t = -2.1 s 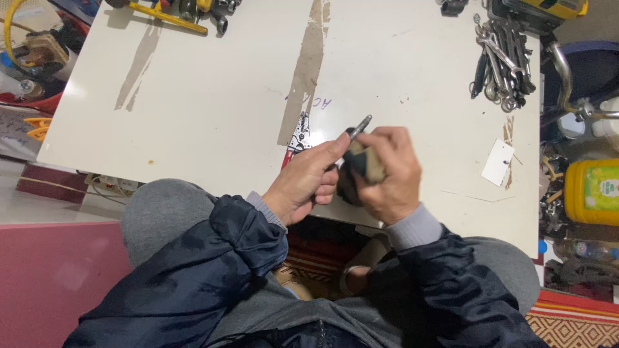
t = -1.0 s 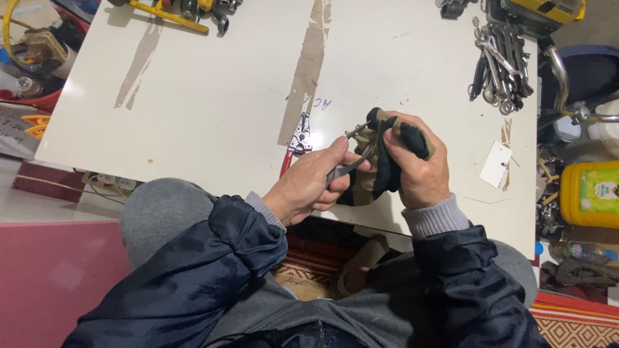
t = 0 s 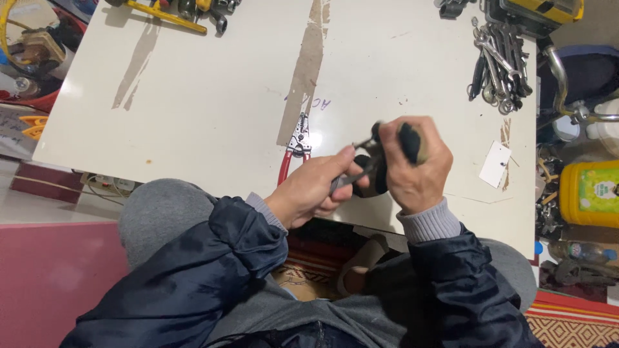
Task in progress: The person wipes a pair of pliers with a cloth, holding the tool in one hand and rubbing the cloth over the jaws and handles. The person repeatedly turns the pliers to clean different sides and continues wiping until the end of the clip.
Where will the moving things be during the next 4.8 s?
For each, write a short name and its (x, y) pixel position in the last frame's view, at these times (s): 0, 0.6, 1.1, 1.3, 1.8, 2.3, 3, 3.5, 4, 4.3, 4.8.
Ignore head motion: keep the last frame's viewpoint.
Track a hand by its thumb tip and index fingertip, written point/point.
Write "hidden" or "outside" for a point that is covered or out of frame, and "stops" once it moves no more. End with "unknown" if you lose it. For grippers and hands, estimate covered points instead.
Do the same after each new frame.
dark metal slip-joint pliers: (349, 163) (333, 153) (337, 146) (339, 147) (340, 151) (331, 138) (329, 148) (333, 148) (346, 156) (344, 138) (340, 161)
black and khaki cloth: (386, 158) (374, 148) (343, 162) (337, 181) (369, 154) (340, 169) (357, 162) (352, 166) (391, 145) (341, 173) (363, 155)
left hand: (351, 147)/(367, 182) (326, 127)/(350, 157) (320, 128)/(355, 163) (316, 121)/(356, 165) (332, 132)/(350, 158) (319, 126)/(339, 147) (323, 133)/(340, 153) (329, 139)/(344, 136) (342, 146)/(358, 141) (322, 131)/(352, 158) (333, 131)/(361, 154)
right hand: (379, 121)/(384, 128) (370, 140)/(375, 119) (342, 155)/(336, 141) (326, 185)/(323, 164) (372, 146)/(375, 124) (338, 175)/(334, 150) (351, 167)/(348, 139) (339, 170)/(341, 145) (398, 118)/(404, 106) (328, 170)/(330, 151) (357, 151)/(359, 132)

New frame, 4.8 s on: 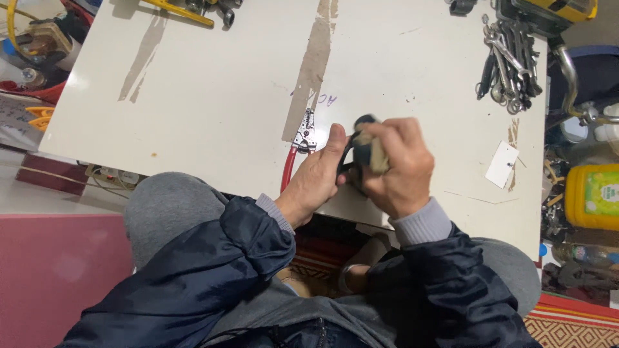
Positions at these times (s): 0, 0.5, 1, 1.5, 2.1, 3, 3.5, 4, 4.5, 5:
dark metal slip-joint pliers: (344, 158) (348, 154) (352, 155) (357, 151) (360, 150) (360, 158) (363, 160) (357, 158) (364, 162) (384, 144)
black and khaki cloth: (368, 152) (372, 155) (374, 155) (384, 151) (391, 147) (391, 161) (382, 167) (381, 171) (402, 177) (412, 187)
left hand: (338, 128)/(365, 151) (341, 138)/(348, 153) (343, 138)/(352, 155) (354, 137)/(363, 147) (353, 149)/(365, 148) (358, 157)/(359, 170) (361, 166)/(356, 163) (356, 150)/(363, 169) (364, 149)/(371, 171) (383, 170)/(390, 132)
right hand: (361, 148)/(364, 129) (370, 145)/(372, 126) (374, 138)/(374, 125) (390, 133)/(394, 119) (396, 122)/(402, 111) (387, 127)/(388, 132) (375, 138)/(377, 139) (372, 147)/(371, 129) (396, 152)/(393, 131) (410, 155)/(406, 139)

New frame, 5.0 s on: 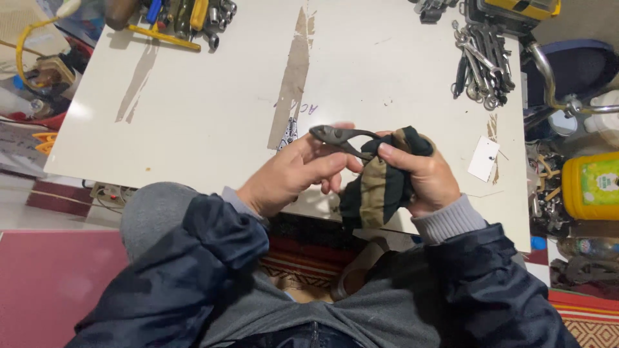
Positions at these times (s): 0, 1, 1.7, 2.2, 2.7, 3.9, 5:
dark metal slip-joint pliers: (350, 140) (331, 144) (337, 165) (341, 166) (348, 174) (330, 134) (348, 167)
black and khaki cloth: (382, 180) (392, 158) (360, 156) (366, 157) (364, 164) (344, 160) (364, 143)
left hand: (345, 161)/(355, 129) (311, 122)/(348, 140) (325, 137)/(346, 187) (324, 140)/(338, 199) (345, 156)/(348, 192) (348, 150)/(341, 152) (353, 174)/(354, 187)
right hand: (376, 149)/(374, 135) (372, 155)/(392, 120) (359, 150)/(359, 130) (363, 135)/(374, 119) (350, 144)/(363, 132) (342, 175)/(343, 153) (381, 138)/(382, 122)

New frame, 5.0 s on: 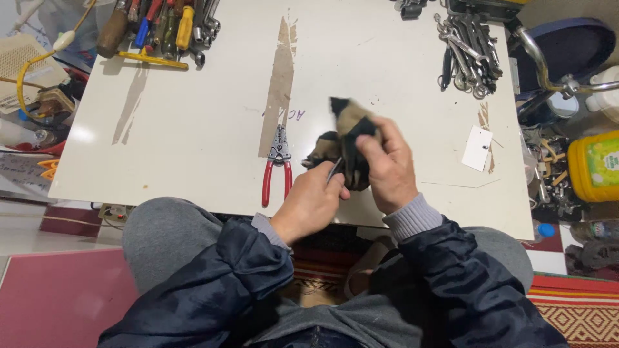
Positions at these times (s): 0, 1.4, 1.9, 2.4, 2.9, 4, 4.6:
black and khaki cloth: (348, 143) (335, 155) (333, 157) (353, 143) (353, 150) (351, 161) (364, 170)
left hand: (341, 175)/(343, 188) (333, 181)/(331, 187) (327, 195)/(326, 196) (343, 175)/(340, 181) (342, 184)/(337, 184) (320, 184)/(323, 177) (338, 183)/(338, 179)
right hand: (364, 137)/(364, 121) (336, 152)/(338, 138) (334, 157)/(335, 144) (378, 125)/(372, 121) (369, 129)/(370, 125) (345, 146)/(346, 152) (368, 134)/(356, 140)

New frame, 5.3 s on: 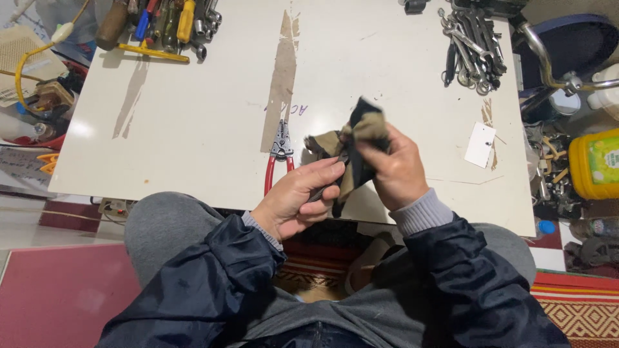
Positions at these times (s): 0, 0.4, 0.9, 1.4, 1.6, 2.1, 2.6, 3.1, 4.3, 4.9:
dark metal slip-joint pliers: (339, 164) (332, 163) (342, 167) (332, 174) (331, 176) (335, 174) (343, 162) (341, 162) (352, 173) (338, 174)
black and khaki cloth: (356, 146) (359, 136) (365, 144) (346, 153) (346, 153) (349, 155) (362, 147) (361, 157) (374, 154) (344, 151)
left hand: (339, 165)/(350, 158) (326, 149)/(339, 153) (319, 135)/(345, 146) (314, 137)/(346, 157) (317, 134)/(344, 153) (326, 141)/(349, 158) (326, 143)/(348, 146) (328, 147)/(345, 143) (369, 191)/(358, 172) (352, 185)/(347, 180)
right hand: (349, 145)/(351, 136) (355, 137)/(349, 132) (367, 129)/(369, 118) (337, 152)/(333, 143) (333, 159)/(335, 151) (340, 152)/(340, 145) (362, 128)/(365, 125) (357, 137)/(361, 135) (376, 115)/(376, 112) (338, 150)/(341, 132)

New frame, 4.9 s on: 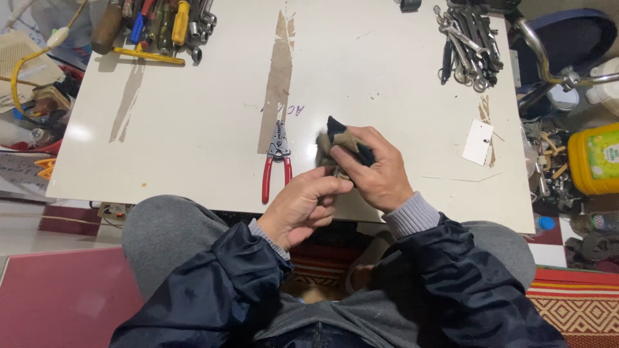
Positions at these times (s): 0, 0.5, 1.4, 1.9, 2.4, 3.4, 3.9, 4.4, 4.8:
dark metal slip-joint pliers: (336, 174) (344, 183) (345, 182) (343, 184) (340, 172) (345, 167) (240, 117) (231, 123) (240, 136)
black and khaki cloth: (341, 151) (358, 164) (357, 166) (352, 169) (346, 157) (354, 164) (358, 138) (364, 130) (283, 141)
left hand: (349, 185)/(345, 180) (353, 209)/(346, 189) (368, 208)/(357, 198) (348, 211)/(341, 197) (364, 198)/(349, 190) (344, 180)/(348, 203) (236, 114)/(257, 132) (211, 112)/(240, 113) (212, 109)/(257, 122)
right hand: (335, 150)/(338, 132) (338, 150)/(342, 136) (357, 126)/(364, 155) (357, 148)/(358, 141) (353, 143)/(351, 126) (370, 121)/(370, 127) (358, 156)/(358, 118) (359, 142)/(364, 111) (286, 151)/(284, 119)

